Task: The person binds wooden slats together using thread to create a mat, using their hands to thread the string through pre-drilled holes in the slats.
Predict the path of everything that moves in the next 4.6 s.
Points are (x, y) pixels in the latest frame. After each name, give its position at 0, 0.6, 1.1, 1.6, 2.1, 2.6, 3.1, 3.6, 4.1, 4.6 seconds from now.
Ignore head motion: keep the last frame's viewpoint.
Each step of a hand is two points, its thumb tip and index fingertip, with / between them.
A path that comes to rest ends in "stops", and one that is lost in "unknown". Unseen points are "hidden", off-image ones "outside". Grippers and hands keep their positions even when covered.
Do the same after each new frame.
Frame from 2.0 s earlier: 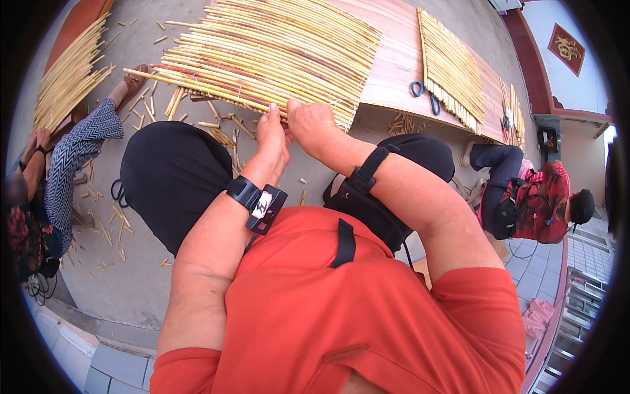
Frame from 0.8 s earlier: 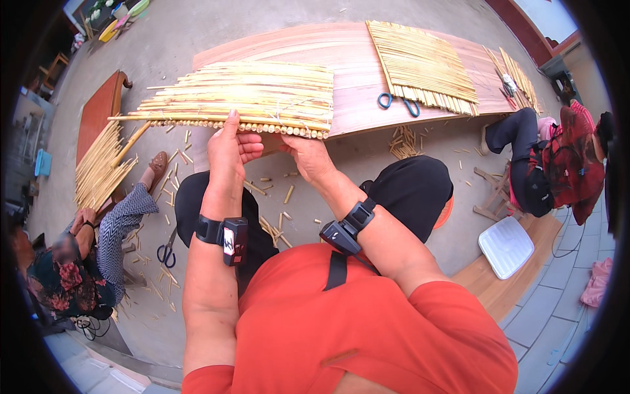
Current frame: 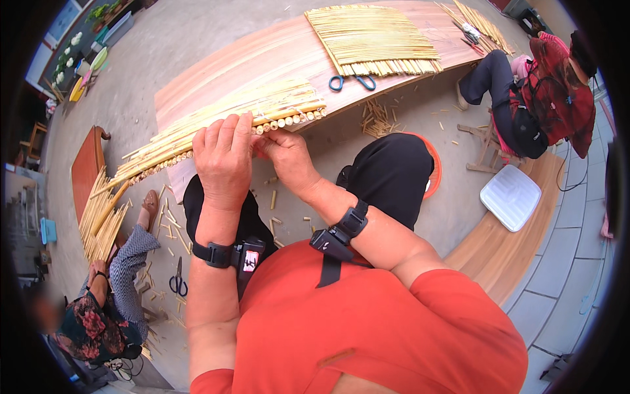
yellow slat mat with untrimmed ends: (226, 116) (213, 121) (214, 130) (216, 133) (216, 133) (213, 131) (199, 119) (204, 93) stops
needle with white thread: (260, 140) (310, 219) (321, 215) (323, 203) (304, 173) (314, 177) (298, 176) (256, 58) (231, 52) (228, 57)
left hand: (252, 139)/(249, 115) (246, 144)/(242, 128) (244, 179)/(239, 170) (254, 181)/(257, 185) (244, 188)/(246, 187) (219, 183)/(207, 155) (182, 152)/(184, 133) (180, 80)/(177, 57) (181, 61)/(173, 60) (187, 67)/(179, 59)
right hand: (257, 142)/(249, 136) (323, 224)/(321, 222) (334, 226)/(334, 227) (332, 215)/(332, 215) (308, 175)/(312, 176) (318, 177)/(321, 179) (301, 170)/(306, 171) (272, 68)/(273, 72) (247, 67)/(240, 54) (247, 71)/(241, 62)

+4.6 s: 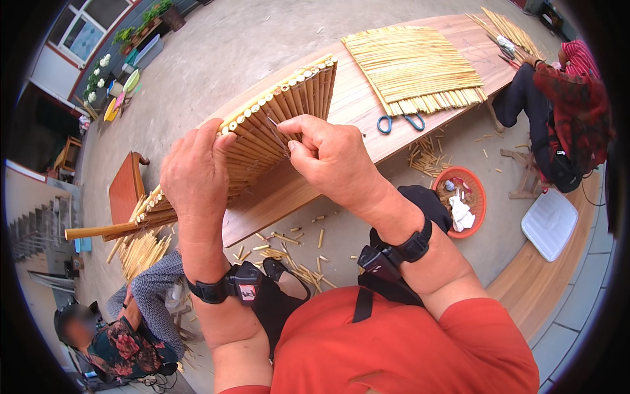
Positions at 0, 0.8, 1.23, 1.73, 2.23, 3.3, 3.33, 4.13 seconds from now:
yellow slat mat with untrimmed ends: (251, 148) (253, 151) (262, 144) (259, 140) (258, 138) (251, 160) (250, 160) (255, 168)
needle with white thread: (276, 124) (276, 119) (292, 109) (290, 106) (291, 106) (287, 128) (286, 131) (286, 157)
left hand: (229, 133)/(218, 122) (233, 135)/(218, 125) (263, 137)/(246, 111) (249, 127)/(245, 105) (253, 131)/(246, 111) (269, 156)/(246, 140) (270, 157)/(246, 144) (270, 175)/(256, 173)
right hand: (299, 143)/(290, 130) (300, 138)/(290, 125) (316, 127)/(305, 117) (314, 124)/(304, 115) (314, 124)/(306, 115) (307, 138)/(297, 128) (307, 141)/(295, 130) (302, 162)/(292, 155)

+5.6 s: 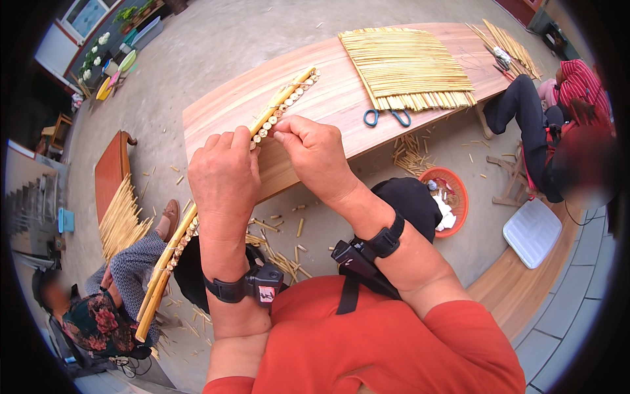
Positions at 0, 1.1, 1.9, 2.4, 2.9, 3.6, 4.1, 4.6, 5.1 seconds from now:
yellow slat mat with untrimmed ends: (241, 146) (256, 158) (264, 165) (266, 162) (266, 158) (293, 157) (274, 162) stops
needle with white thread: (272, 131) (291, 184) hidden hidden (309, 187) (332, 164) hidden hidden hidden
left hand: (253, 150)/(244, 145) (272, 185)/(280, 165) (289, 196)/(298, 181) (299, 199)/(304, 182) (298, 193)/(292, 175) (311, 176)/(322, 158) (328, 189)/(335, 168) (330, 190)/(337, 168) (341, 169)/(333, 170)
right hand: (281, 131)/(280, 133) (295, 185)/(291, 190) (313, 175)/(307, 187) (315, 173)/(311, 184) (315, 182)/(310, 187) (335, 168)/(334, 171) (351, 160)/(344, 166) (349, 159)/(344, 167) (351, 156)/(341, 171)

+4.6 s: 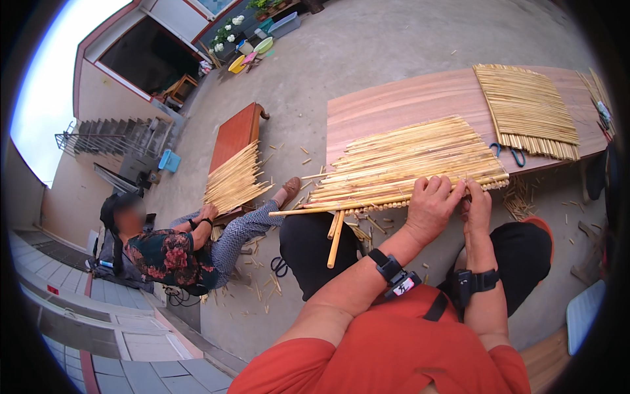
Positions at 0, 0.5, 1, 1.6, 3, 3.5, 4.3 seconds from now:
yellow slat mat with untrimmed ends: (411, 165) (408, 165) (408, 165) (417, 162) (433, 168) (432, 166) (415, 167)
left hand: (451, 199)/(462, 180) (463, 185)/(456, 184) (465, 182)/(459, 184) (456, 202)/(454, 183) (450, 183)/(461, 167) (452, 185)/(464, 170) (461, 200)/(469, 186)

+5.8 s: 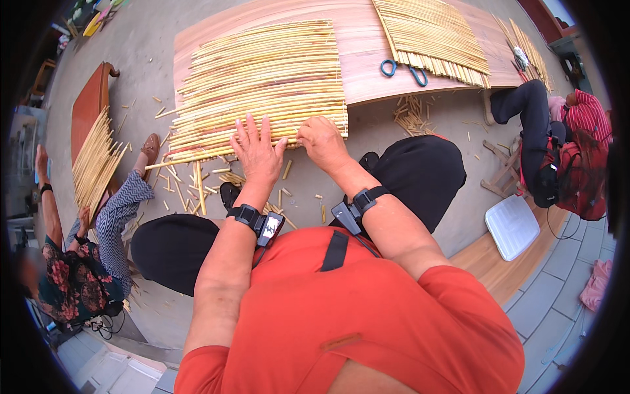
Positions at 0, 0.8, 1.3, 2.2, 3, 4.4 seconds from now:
yellow slat mat with untrimmed ends: (264, 87) (259, 82) (267, 80) (262, 81) (258, 82) (252, 99)
needle with white thread: (298, 134) (285, 117) (366, 46) (308, 108) (306, 93) (282, 131)
left hand: (284, 140)/(266, 117) (290, 135)/(264, 110) (298, 130)/(299, 126) (282, 98)/(286, 99) (249, 127)/(269, 130) (249, 136)/(271, 140)
right hand: (301, 140)/(303, 138) (285, 115)/(294, 113) (363, 50)/(354, 53) (310, 102)/(308, 104) (312, 89)/(317, 87) (290, 128)/(292, 130)

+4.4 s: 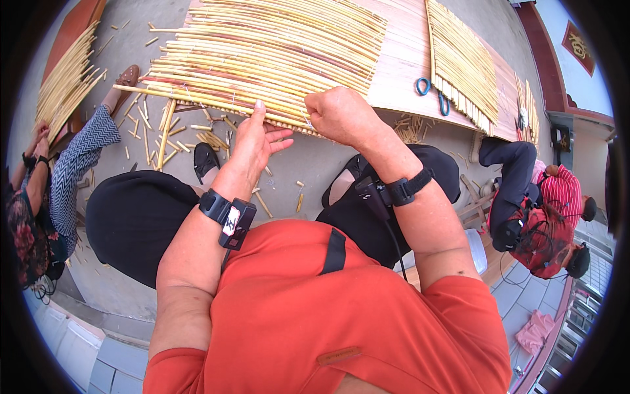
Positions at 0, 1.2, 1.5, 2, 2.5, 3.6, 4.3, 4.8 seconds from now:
yellow slat mat with untrimmed ends: (276, 59) (274, 58) (274, 57) (268, 43) (279, 41) (273, 46) (301, 53) (307, 59)
left hand: (259, 100)/(278, 112) (261, 99)/(282, 110) (265, 102)/(284, 110) (263, 100)/(281, 104) (267, 103)/(282, 108) (264, 102)/(281, 108) (276, 89)/(287, 95) (272, 100)/(285, 101)
right hand: (318, 110)/(318, 112) (309, 112)/(309, 110) (308, 117)/(309, 114) (300, 120)/(304, 118) (294, 125)/(298, 121) (284, 132)/(292, 116) (307, 121)/(308, 105) (313, 127)/(316, 114)

